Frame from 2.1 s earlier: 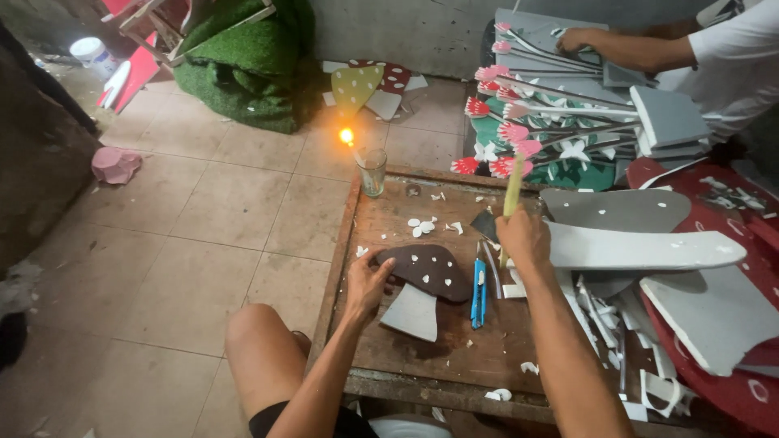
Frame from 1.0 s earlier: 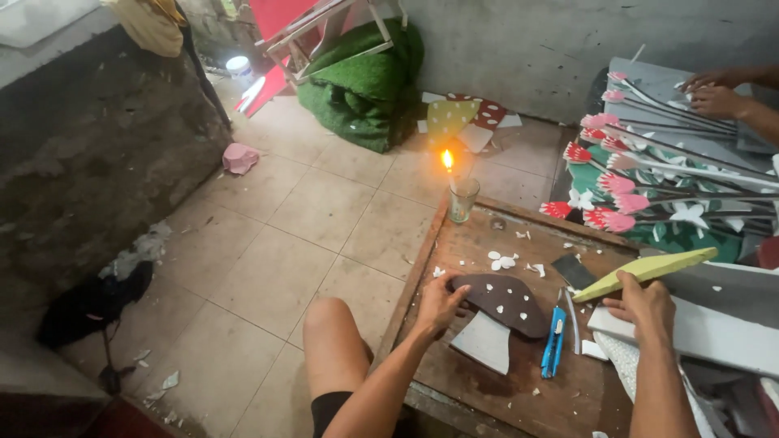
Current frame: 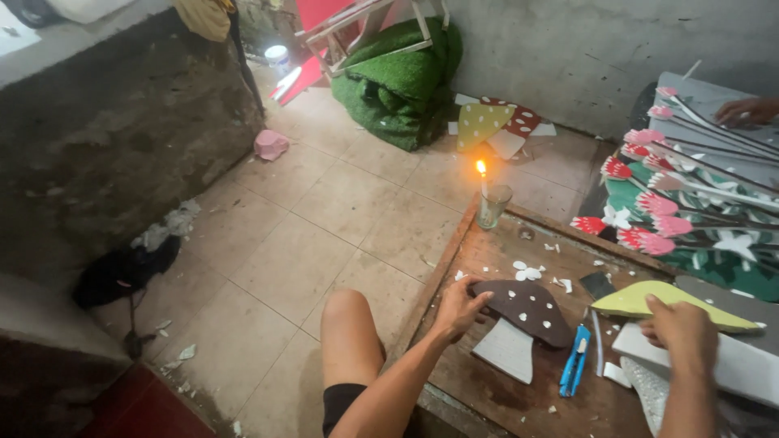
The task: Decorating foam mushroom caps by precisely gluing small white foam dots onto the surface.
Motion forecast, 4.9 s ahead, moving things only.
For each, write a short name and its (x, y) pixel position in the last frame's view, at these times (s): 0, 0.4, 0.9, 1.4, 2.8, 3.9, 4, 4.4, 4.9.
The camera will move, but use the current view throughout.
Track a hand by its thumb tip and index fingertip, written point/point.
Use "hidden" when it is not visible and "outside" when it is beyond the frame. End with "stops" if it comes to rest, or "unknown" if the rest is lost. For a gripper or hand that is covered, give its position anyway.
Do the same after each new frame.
yellow-green foam mushroom cap: (667, 302) (677, 305) (672, 285) stops
translucent hot glue stick: (599, 343) (599, 343) (599, 343) (599, 343) (608, 363) (512, 169) stops
right hand: (654, 299)/(646, 331) (634, 294)/(626, 303) (616, 299)/(631, 264) (627, 286)/(630, 286) (606, 330)/(614, 333) (517, 167)/(513, 168) (518, 168)/(512, 171) (518, 173)/(515, 182) (519, 172)/(517, 193)

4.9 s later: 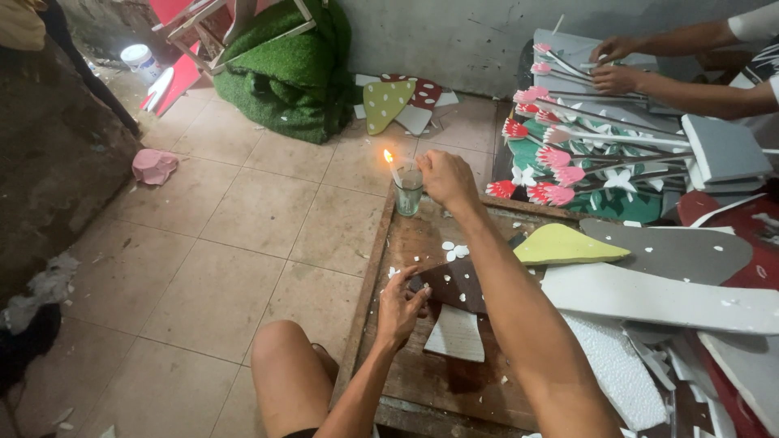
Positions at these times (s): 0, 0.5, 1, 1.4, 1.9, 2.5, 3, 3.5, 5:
translucent hot glue stick: (414, 159) (412, 160) (413, 161) (411, 163) (413, 158) (413, 159) (410, 163) (445, 148) (505, 248)
left hand: (430, 290)/(418, 267) (430, 289)/(417, 265) (429, 290)/(416, 267) (432, 289)/(417, 266) (432, 289)/(417, 265) (431, 290)/(418, 268) (432, 292)/(418, 269) (431, 291)/(418, 267) (465, 248)/(467, 235)
right hand: (421, 156)/(424, 177) (421, 160)/(422, 182) (419, 160)/(417, 181) (414, 162)/(420, 182) (412, 165)/(417, 167) (414, 163)/(417, 168) (413, 164)/(414, 180) (449, 156)/(451, 175) (503, 248)/(496, 247)

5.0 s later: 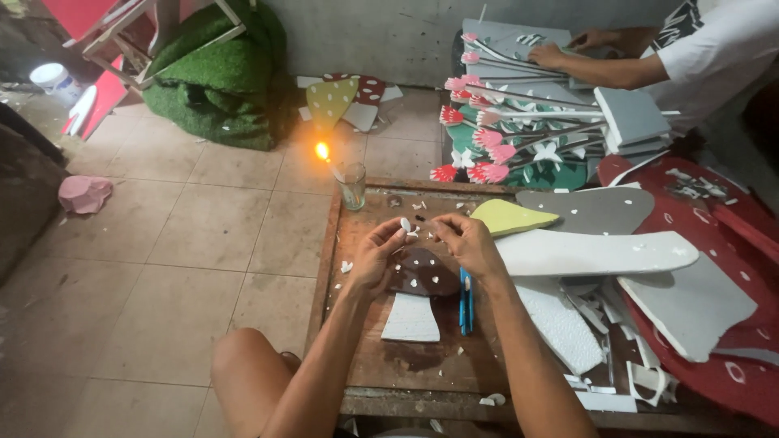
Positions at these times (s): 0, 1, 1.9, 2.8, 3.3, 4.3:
translucent hot glue stick: (436, 226) (432, 220) (479, 253) (479, 255) (476, 258) (474, 264)
white foam dot: (405, 224) (412, 217) (391, 225) hidden hidden (418, 264)
left hand: (403, 232)/(405, 220) (412, 223)/(412, 212) (393, 233)/(388, 225) (411, 255)/(415, 249) (412, 264)/(411, 264) (397, 240)/(392, 232)
right hand: (435, 227)/(430, 227) (429, 218)/(428, 218) (488, 215)/(483, 215) (460, 256)/(467, 250) (456, 259)/(464, 254) (452, 268)/(465, 261)

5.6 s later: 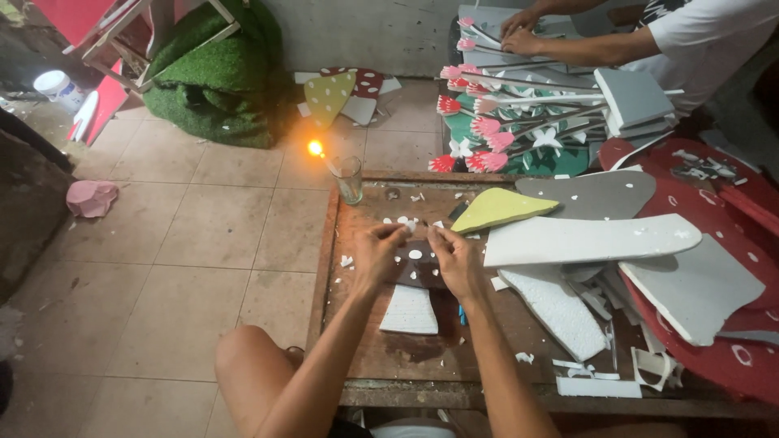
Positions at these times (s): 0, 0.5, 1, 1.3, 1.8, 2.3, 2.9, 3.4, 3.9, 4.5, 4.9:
translucent hot glue stick: (438, 234) (442, 224) (436, 231) (434, 233) (432, 234) (453, 266) (448, 243) (479, 249) (446, 233) (479, 254) (499, 266)
white foam dot: (410, 226) (415, 228) (409, 228) (413, 225) (412, 225) (418, 225) (422, 230) (398, 230) (405, 229) (385, 211) (390, 246)
left hand: (407, 231)/(403, 228) (413, 238)/(409, 226) (407, 236)/(410, 225) (408, 236)/(410, 226) (409, 236)/(411, 229) (406, 236)/(406, 228) (418, 231)/(417, 231) (395, 232)/(393, 231) (406, 233)/(404, 230) (385, 217)/(385, 214) (389, 245)/(383, 242)
right hand: (428, 235)/(425, 234) (433, 224)/(426, 230) (432, 231)/(431, 246) (428, 227)/(428, 238) (421, 236)/(425, 231) (438, 222)/(429, 235) (440, 231)/(435, 243) (497, 207)/(479, 204) (411, 236)/(424, 224) (424, 298)/(415, 297) (512, 229)/(505, 247)

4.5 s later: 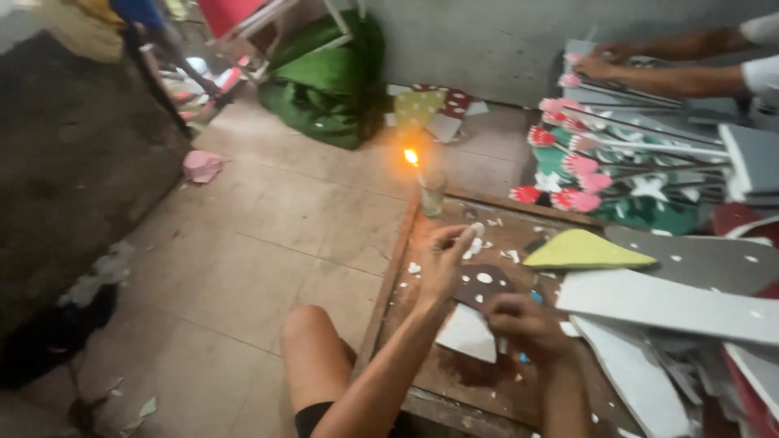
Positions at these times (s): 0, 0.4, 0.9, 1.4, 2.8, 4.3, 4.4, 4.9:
brown foam mushroom with white stem: (476, 296) (476, 296) (487, 298) (487, 299) (499, 303) stops
translucent hot glue stick: (566, 293) (584, 310) (532, 303) (533, 299) (551, 304) (525, 269) stops
white foam dot: (477, 229) (470, 263) (479, 279) stops
white foam dot: hidden hidden hidden hidden (481, 246) (498, 264) (500, 265) (503, 271)
left hand: (474, 234)/(474, 231) (464, 263)/(459, 259) (467, 281)/(462, 280) (465, 274)/(455, 263) (478, 253)/(473, 247) (495, 271)/(499, 256) (496, 272)/(500, 257) (496, 275)/(503, 265)
right hand: (496, 324)/(487, 320) (607, 274)/(595, 291) (509, 299)/(514, 307) (509, 297)/(514, 304) (528, 302)/(526, 302) (522, 272)/(517, 275) (524, 275)/(517, 275) (515, 272)/(515, 267)

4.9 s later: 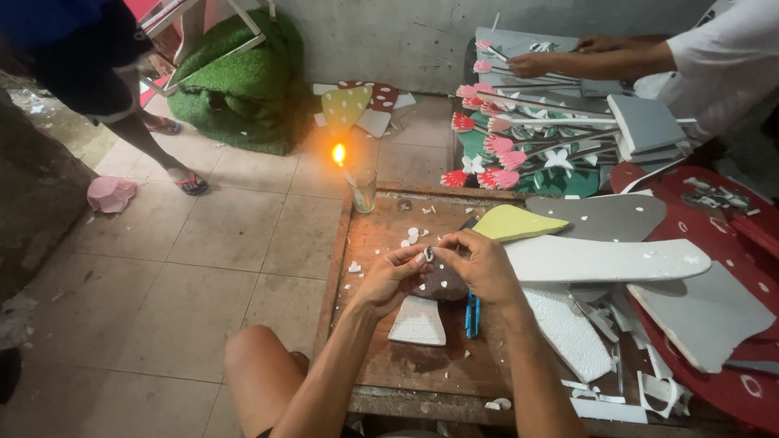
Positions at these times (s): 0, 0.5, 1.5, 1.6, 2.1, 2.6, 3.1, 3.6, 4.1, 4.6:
translucent hot glue stick: (448, 248) (455, 245) (520, 263) (517, 266) (500, 272) (464, 277) (457, 277) (443, 283) (431, 298) (434, 308)
white foam dot: (428, 253) (428, 258) hidden hidden hidden (420, 282) (419, 289) stops
left hand: (422, 259)/(428, 248) (422, 260)/(429, 251) (416, 286)/(420, 278) (413, 286)/(416, 285) (418, 284)/(416, 288) (414, 287)/(416, 282) (422, 287)/(423, 284) (405, 285)/(395, 283) (416, 296)/(403, 285) (417, 296)/(409, 288)
right hand: (436, 253)/(436, 248) (431, 248)/(435, 241) (540, 232)/(534, 226) (536, 234)/(530, 231) (518, 238)/(513, 235) (451, 278)/(447, 273) (444, 281)/(440, 277) (433, 287)/(429, 291) (423, 305)/(417, 304) (428, 313)/(421, 310)

